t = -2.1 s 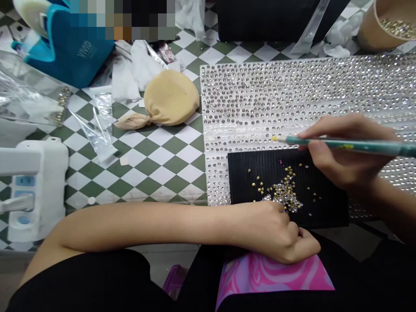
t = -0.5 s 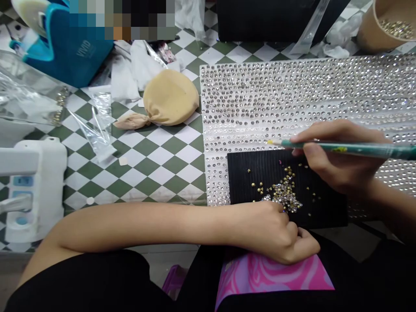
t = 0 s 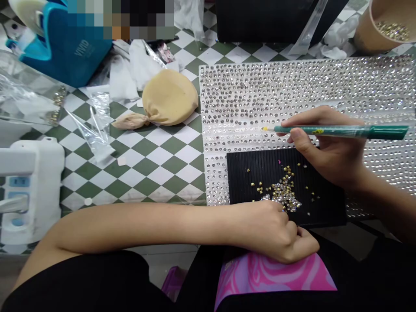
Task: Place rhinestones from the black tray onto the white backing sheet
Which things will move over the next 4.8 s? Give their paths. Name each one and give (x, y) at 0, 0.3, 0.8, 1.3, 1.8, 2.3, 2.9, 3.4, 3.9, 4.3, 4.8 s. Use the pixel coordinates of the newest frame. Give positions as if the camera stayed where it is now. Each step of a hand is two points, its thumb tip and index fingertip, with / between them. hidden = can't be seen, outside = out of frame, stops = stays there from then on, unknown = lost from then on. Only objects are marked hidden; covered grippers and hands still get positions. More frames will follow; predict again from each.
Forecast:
green rhinestone picker pen: (335, 131) (344, 132) (335, 183) (340, 176) (337, 165) (340, 167) (344, 163) (336, 137) (341, 140) (323, 174) (326, 175)
right hand: (288, 135)/(285, 130) (297, 135)/(291, 132) (289, 187)/(281, 190) (293, 180)/(285, 186) (289, 168)/(284, 169) (292, 169)/(285, 172) (295, 164)/(290, 167) (288, 140)/(285, 137) (291, 142)/(288, 137) (276, 176)/(268, 174) (278, 177)/(271, 177)

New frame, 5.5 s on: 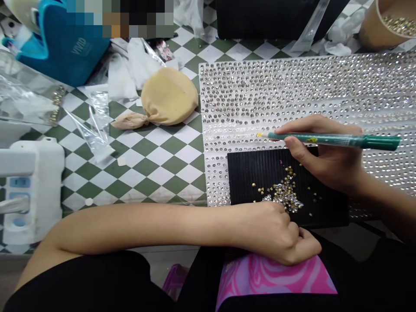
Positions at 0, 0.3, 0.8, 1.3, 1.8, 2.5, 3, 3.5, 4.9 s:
green rhinestone picker pen: (329, 139) (328, 136) (326, 170) (332, 182) (338, 180) (331, 133) (348, 129) hidden (388, 176)
right hand: (284, 143)/(279, 137) (286, 141)/(281, 136) (283, 171)/(268, 163) (285, 187)/(273, 188) (286, 182)/(276, 186) (287, 134)/(276, 127) (299, 130)/(290, 120) unknown

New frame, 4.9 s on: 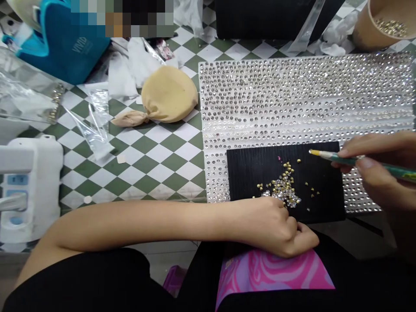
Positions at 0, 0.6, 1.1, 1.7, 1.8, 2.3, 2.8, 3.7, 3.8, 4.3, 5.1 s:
green rhinestone picker pen: (380, 168) (320, 123) (317, 121) (343, 176) (344, 177) (331, 106) (317, 112) (361, 184) (360, 187) (361, 187) (313, 115)
right hand: (351, 157)/(339, 154) (276, 128)/(272, 129) (277, 127)/(267, 103) (294, 179)/(297, 187) (294, 181)/(296, 188) (277, 127)/(277, 128) (267, 128)/(270, 131) (316, 176)/(310, 181) (314, 181)/(308, 184) (316, 180)/(310, 184) (263, 131)/(259, 133)

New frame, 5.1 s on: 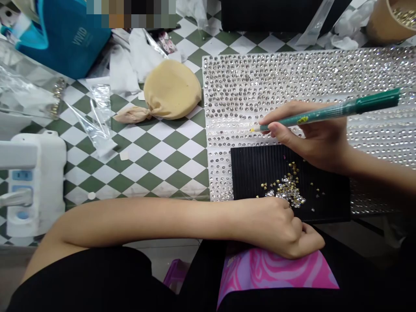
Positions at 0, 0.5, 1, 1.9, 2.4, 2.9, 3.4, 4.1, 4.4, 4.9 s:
green rhinestone picker pen: (325, 113) (338, 107) (376, 93) (391, 168) (387, 167) (375, 177) (378, 176) (376, 179) (383, 170) (326, 112)
left hand: (306, 229)/(303, 227) (315, 234)/(309, 225) (326, 186)/(314, 185) (224, 142)/(232, 144) (226, 145)/(234, 146) (228, 148)/(236, 147) stops
right hand: (270, 129)/(266, 131) (276, 124)/(271, 124) (308, 109)/(300, 101) (335, 161)/(330, 164) (334, 160)/(327, 160) (326, 167)/(313, 166) (329, 167)/(319, 169) (322, 171)/(309, 169) (327, 163)/(319, 159) (266, 126)/(264, 132)

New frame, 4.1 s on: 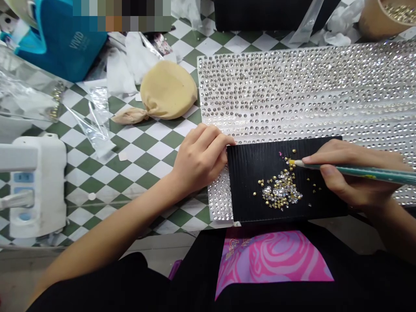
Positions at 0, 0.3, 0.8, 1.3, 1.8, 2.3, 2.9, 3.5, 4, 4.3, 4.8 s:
green rhinestone picker pen: (367, 172) (374, 163) (316, 106) (313, 113) (354, 199) (349, 201) (348, 111) (308, 103) (346, 142) (359, 201) (360, 181)
right hand: (317, 166)/(303, 164) (321, 158)/(312, 154) (259, 123)/(258, 129) (257, 122)/(256, 129) (296, 189)/(282, 188) (293, 189)/(282, 191) (283, 125)/(274, 117) (263, 116)/(259, 121) (283, 143)/(274, 137) (302, 191)/(289, 194) (303, 171)/(292, 174)

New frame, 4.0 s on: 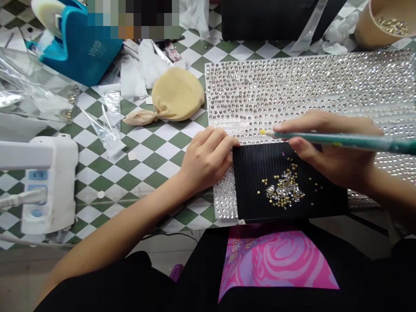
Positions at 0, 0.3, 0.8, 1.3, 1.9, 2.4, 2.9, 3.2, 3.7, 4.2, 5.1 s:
green rhinestone picker pen: (344, 140) (358, 195) (358, 176) (309, 102) (336, 108) (354, 199) (364, 140) (313, 71) (294, 88) (347, 121) (355, 122)
right hand: (286, 143)/(278, 137) (304, 188)/(293, 191) (305, 168)/(295, 171) (261, 116)/(261, 123) (276, 122)/(277, 129) (302, 187)/(292, 186) (305, 143)/(300, 147) (257, 105)/(260, 113) (252, 114)/(255, 121) (290, 131)/(287, 138) (296, 133)/(296, 135)

